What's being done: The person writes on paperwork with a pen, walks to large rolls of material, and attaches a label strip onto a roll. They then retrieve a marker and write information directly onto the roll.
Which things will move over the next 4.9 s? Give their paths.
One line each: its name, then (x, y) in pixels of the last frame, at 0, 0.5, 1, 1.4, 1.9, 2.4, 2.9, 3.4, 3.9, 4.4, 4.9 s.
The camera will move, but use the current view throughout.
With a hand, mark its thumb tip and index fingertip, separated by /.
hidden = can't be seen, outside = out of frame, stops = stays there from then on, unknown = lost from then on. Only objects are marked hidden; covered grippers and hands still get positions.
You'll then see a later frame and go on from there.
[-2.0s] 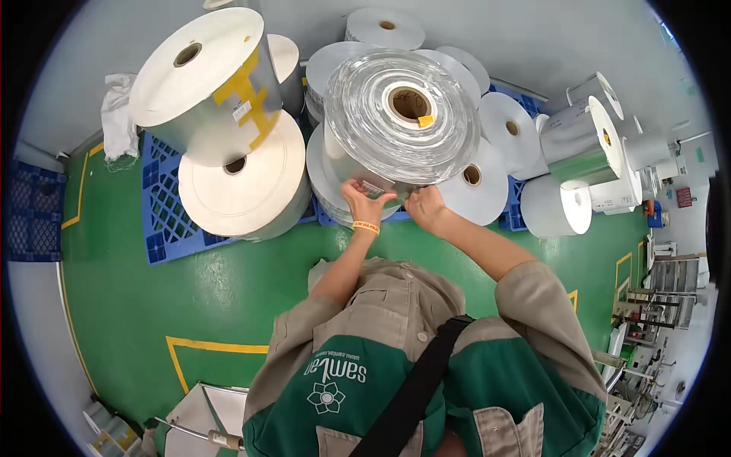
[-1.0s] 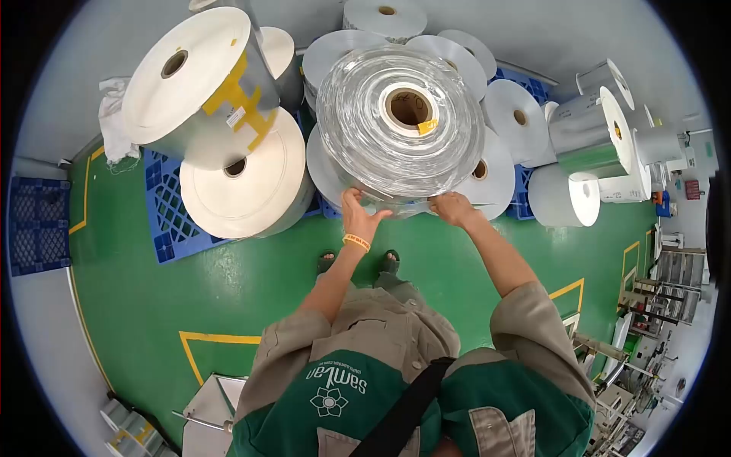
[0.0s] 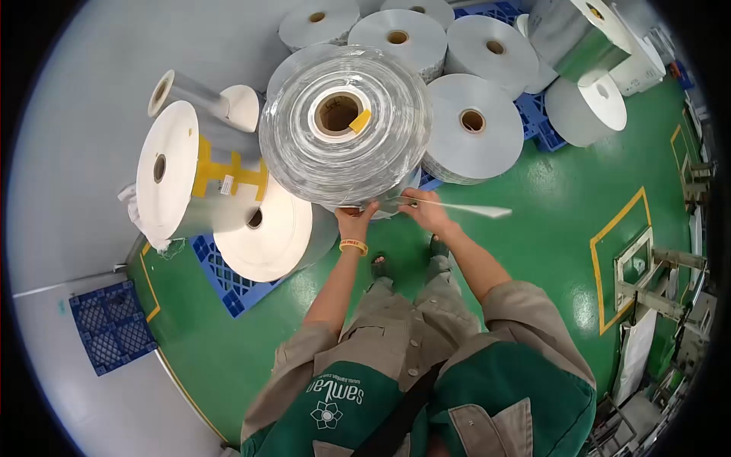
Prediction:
silver label strip: (432, 203) (368, 186) (496, 222) (419, 204) (387, 197) (389, 197) (388, 202) (403, 201) (395, 207) (386, 200) (387, 202)
left hand: (376, 201)/(351, 205) (365, 188)/(367, 191) (371, 200)/(370, 200) (382, 224)/(377, 220) (385, 216)/(380, 215) stops
right hand: (400, 209)/(404, 203) (405, 215)/(402, 209) (484, 270)/(487, 264) (419, 225)/(422, 221) (392, 214)/(394, 208) (389, 213)/(397, 213) (391, 214)/(395, 212) (388, 214)/(392, 212) (415, 206)/(391, 207) (402, 194)/(378, 214) (390, 205)/(395, 201)

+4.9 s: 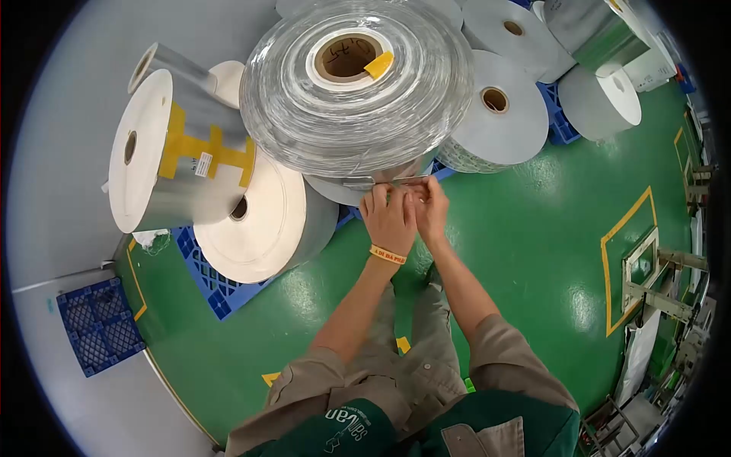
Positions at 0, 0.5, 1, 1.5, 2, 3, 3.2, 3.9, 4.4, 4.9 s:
silver label strip: (407, 182) (407, 178) (400, 180) (404, 180) (421, 159) hidden hidden hidden hidden hidden
left hand: (409, 196)/(403, 195) (400, 210)/(397, 206) (405, 209)/(398, 203) (415, 192)/(404, 183) (438, 161)/(420, 158) (648, 230)/(643, 227) (647, 343)/(647, 339) (619, 389)/(619, 384) outside unknown
right hand: (409, 188)/(416, 182) (412, 180)/(421, 178) (400, 181)/(407, 177) (405, 182)/(412, 172) (502, 288)/(502, 284) (595, 408)/(592, 406) (555, 424)/(551, 422) outside outside outside

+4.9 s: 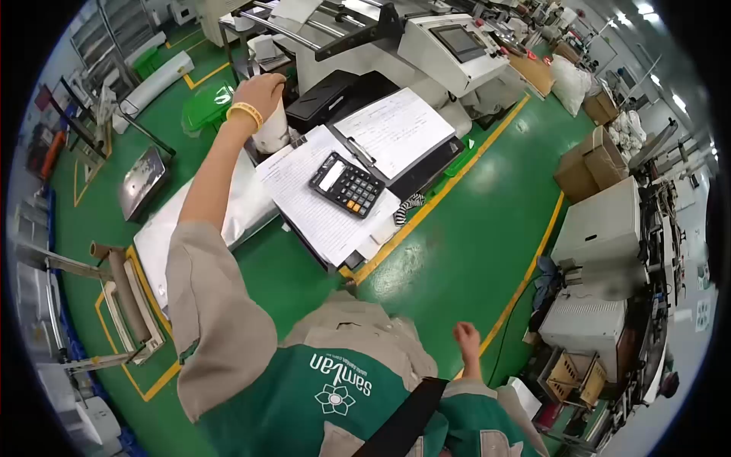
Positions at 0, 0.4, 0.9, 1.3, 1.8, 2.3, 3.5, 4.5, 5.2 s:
blue and black marker: (263, 102) (267, 99) (266, 101) (265, 102) (288, 48) hidden outside hidden hidden
left hand: (274, 90)/(275, 88) (258, 99)/(264, 99) (263, 98)/(261, 101) (255, 117)/(261, 109) (269, 40)/(268, 33) (475, 168)/(476, 143) outside outside outside
right hand: (461, 327)/(459, 327) (461, 301)/(461, 306) (485, 208)/(484, 211) (486, 233)/(486, 238) (480, 206)/(482, 212) (460, 202)/(444, 192) outside unknown

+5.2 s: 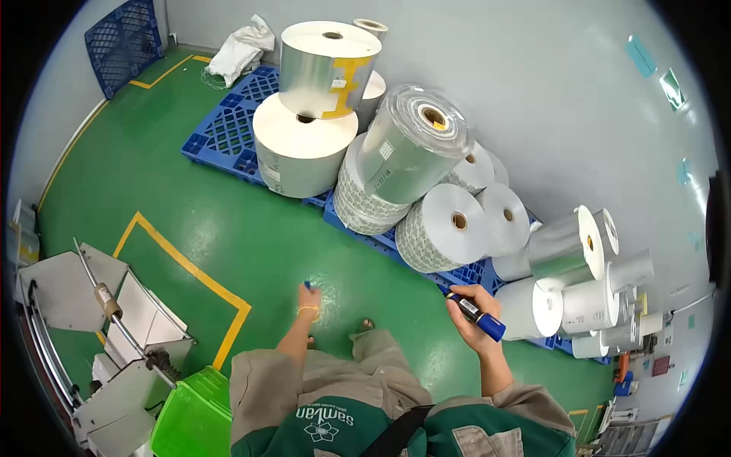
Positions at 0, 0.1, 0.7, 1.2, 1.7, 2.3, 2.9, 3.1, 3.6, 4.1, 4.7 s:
blue and black marker: (473, 312) (460, 259) (376, 183) (370, 185) (371, 188) (370, 186) (373, 184) stops
small blue marker cap: (307, 284) (345, 235) (378, 195) (380, 195) (380, 195) (380, 195) (381, 195) (381, 195) (380, 195) (380, 196) hidden
left hand: (315, 292)/(305, 289) (355, 243)/(344, 240) (382, 200)/(375, 194) stops
right hand: (446, 302)/(453, 290) (435, 253)/(440, 242) (369, 181)/(368, 175) (364, 181)/(363, 179) (365, 183)/(365, 182) (365, 180)/(365, 180) (367, 177)/(365, 177) stops

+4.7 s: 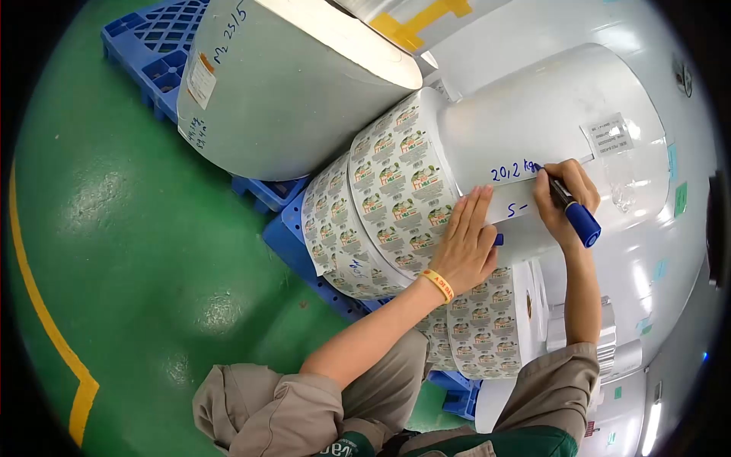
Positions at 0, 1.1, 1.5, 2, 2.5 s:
blue and black marker: (568, 203) (589, 200) (595, 199) (596, 199) (609, 195)
right hand: (545, 171)/(552, 172) (565, 169)/(571, 172) (571, 163)/(576, 169) (576, 158)/(580, 164) (589, 158)/(592, 160)

